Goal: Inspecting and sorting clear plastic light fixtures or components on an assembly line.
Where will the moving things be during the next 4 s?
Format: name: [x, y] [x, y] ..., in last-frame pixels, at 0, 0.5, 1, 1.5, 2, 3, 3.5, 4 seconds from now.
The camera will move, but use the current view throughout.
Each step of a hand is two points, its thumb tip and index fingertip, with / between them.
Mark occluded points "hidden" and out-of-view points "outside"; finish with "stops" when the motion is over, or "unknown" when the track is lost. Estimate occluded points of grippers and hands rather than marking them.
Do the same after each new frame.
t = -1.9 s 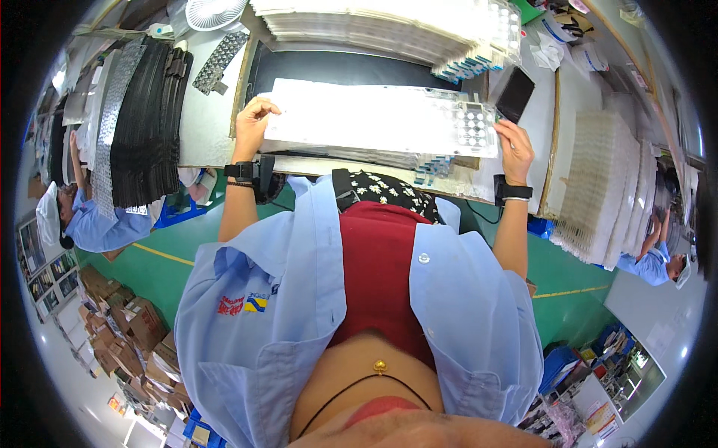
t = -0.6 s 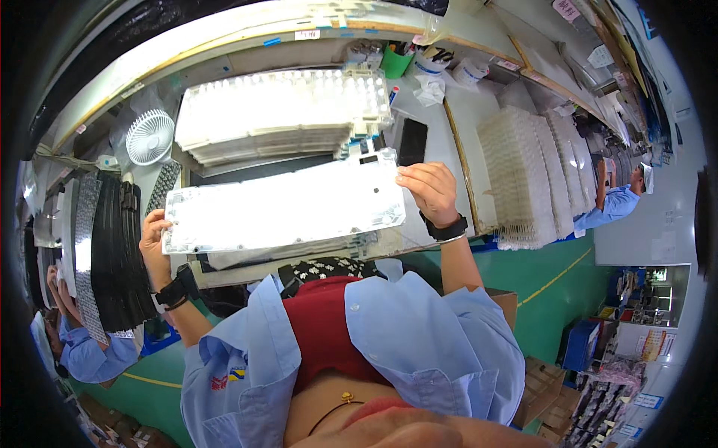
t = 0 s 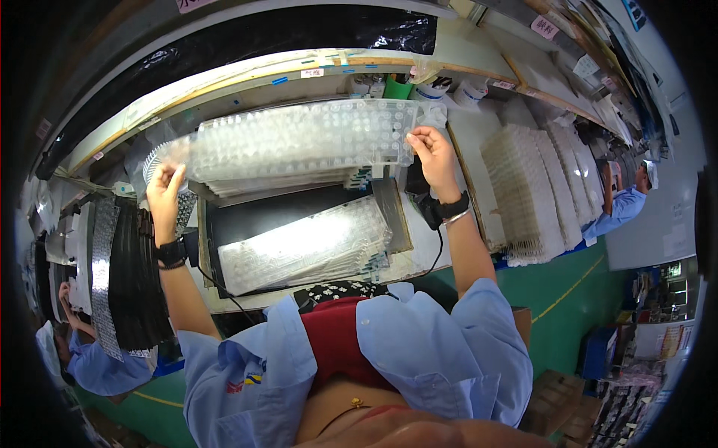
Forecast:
left hand: [180, 170]/[178, 168] [194, 144]/[193, 142] [189, 136]/[189, 135] [193, 147]/[194, 145] [195, 150]/[193, 144] [200, 138]/[196, 137] [201, 143]/[194, 145] [200, 143]/[193, 137]
right hand: [411, 139]/[411, 132] [396, 125]/[396, 111] [400, 116]/[396, 104] [390, 132]/[385, 122] [388, 127]/[383, 116] [399, 124]/[396, 114] [389, 127]/[388, 119] [395, 129]/[392, 120]

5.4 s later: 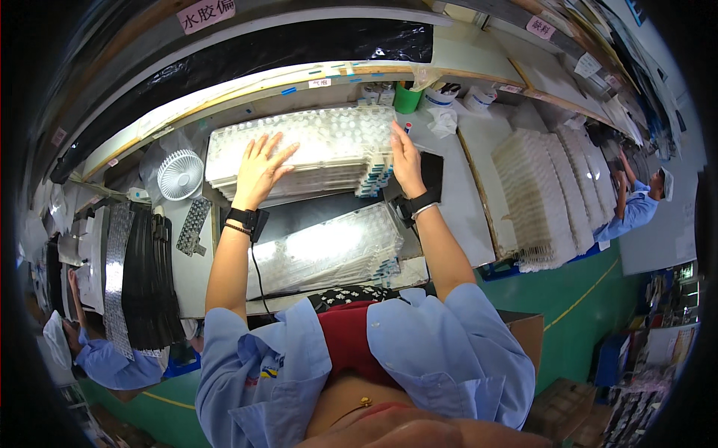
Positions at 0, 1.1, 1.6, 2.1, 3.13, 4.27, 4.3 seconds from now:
left hand: [288, 170]/[295, 145] [250, 276]/[231, 265] [238, 267]/[236, 266] [220, 267]/[219, 261] [246, 250]/[243, 251] [206, 260]/[202, 260] [206, 260]/[201, 260]
right hand: [394, 137]/[395, 124] [394, 240]/[398, 225] [400, 230]/[398, 222] [424, 219]/[419, 207] [463, 205]/[466, 204] [423, 208]/[419, 207] [421, 209]/[418, 208]

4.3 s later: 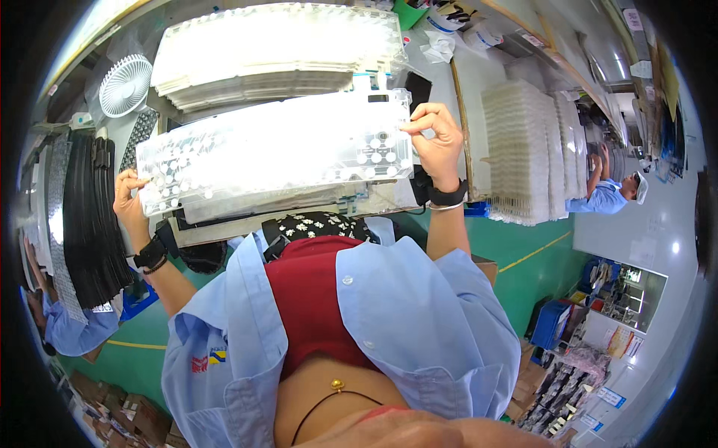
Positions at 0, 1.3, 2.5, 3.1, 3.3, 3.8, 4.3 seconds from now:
clear keyboard membrane sheet: [275, 146] [283, 32] [273, 35] stops
clear keyboard membrane sheet: hidden [275, 164] [275, 167] [265, 148] [276, 137] [304, 112] [300, 134]
left hand: [147, 184]/[142, 185] [157, 56]/[167, 43] [183, 187]/[177, 186] [134, 176]/[131, 167] [147, 173]/[147, 160] [182, 155]/[171, 136] [191, 148]/[183, 149]
right hand: [411, 130]/[409, 128] [413, 29]/[407, 25] [369, 153]/[370, 143] [410, 131]/[403, 112] [435, 115]/[427, 97] [455, 113]/[458, 99] [454, 129]/[456, 126]

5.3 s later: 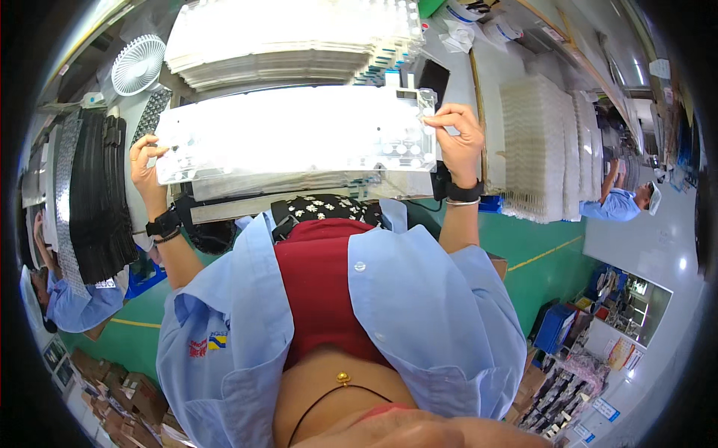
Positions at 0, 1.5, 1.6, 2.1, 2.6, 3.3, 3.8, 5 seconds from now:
clear keyboard membrane sheet: [296, 131] [301, 16] [298, 16] stops
clear keyboard membrane sheet: [286, 145] [286, 145] [286, 145] [286, 145] [286, 145] [267, 142] [273, 131] [309, 123]
left hand: [169, 152]/[164, 150] [181, 22]/[180, 26] [182, 25]/[177, 30] [186, 38]/[165, 33] [201, 157]/[185, 149] [154, 159]/[156, 157] [142, 154]/[148, 147] [203, 140]/[196, 140]
right hand: [434, 125]/[432, 120] [419, 28]/[419, 16] [415, 29]/[415, 16] [402, 32]/[419, 22] [387, 121]/[394, 111] [384, 136]/[383, 122] [424, 121]/[420, 101] [467, 126]/[469, 121]

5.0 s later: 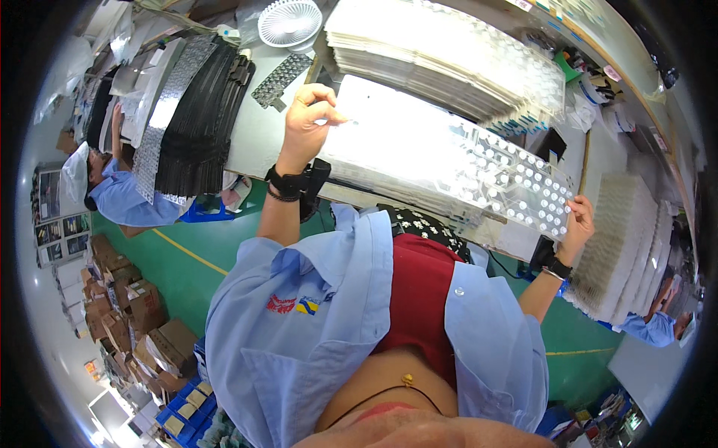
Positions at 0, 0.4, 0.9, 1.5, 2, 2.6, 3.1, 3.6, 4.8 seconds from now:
clear keyboard membrane sheet: [443, 151] [439, 150] [436, 147] [457, 66] [460, 45] [452, 46] stops
clear keyboard membrane sheet: hidden hidden hidden [412, 161] [412, 161] [406, 161] [405, 154] [431, 146] [448, 153]
left hand: [343, 122]/[339, 119] [318, 116]/[315, 110] [300, 114]/[296, 108] [309, 29]/[314, 20] [315, 18]/[337, 9] [319, 145]/[305, 128] [287, 119]/[281, 112] [314, 116]/[312, 95] [343, 120]/[337, 120]
right hand: [566, 207]/[570, 203] [562, 204]/[562, 198] [546, 193]/[549, 190] [577, 123]/[576, 117] [569, 107]/[559, 88] [479, 193]/[491, 177] [504, 184]/[505, 173] [560, 185]/[559, 173] [575, 205]/[575, 201]

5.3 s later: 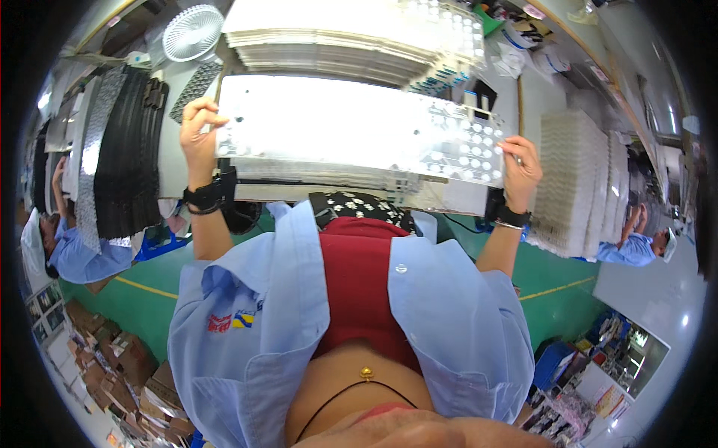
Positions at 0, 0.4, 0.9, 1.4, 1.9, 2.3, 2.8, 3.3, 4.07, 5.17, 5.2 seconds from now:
clear keyboard membrane sheet: [357, 125] [353, 125] [350, 126] [362, 13] [364, 14] [356, 16] stops
clear keyboard membrane sheet: hidden hidden hidden [329, 148] [329, 148] [329, 148] [329, 148] [325, 148] [340, 112] [365, 110] [362, 111]
left hand: [227, 122]/[222, 119] [213, 124]/[208, 122] [207, 124]/[203, 122] [213, 14]/[214, 10] [241, 7]/[239, 8] [244, 15]/[223, 5] [244, 153]/[229, 143] [236, 145]/[228, 144] [214, 120]/[213, 109] [238, 102]/[233, 102] [236, 103]/[231, 103]
right hand: [503, 148]/[504, 144] [486, 145]/[488, 141] [478, 142]/[481, 139] [489, 55]/[499, 43] [473, 50]/[476, 38] [470, 44]/[485, 40] [408, 164]/[421, 144] [414, 157]/[420, 152] [494, 129]/[494, 114] [517, 146]/[519, 143] [516, 146]/[518, 143]

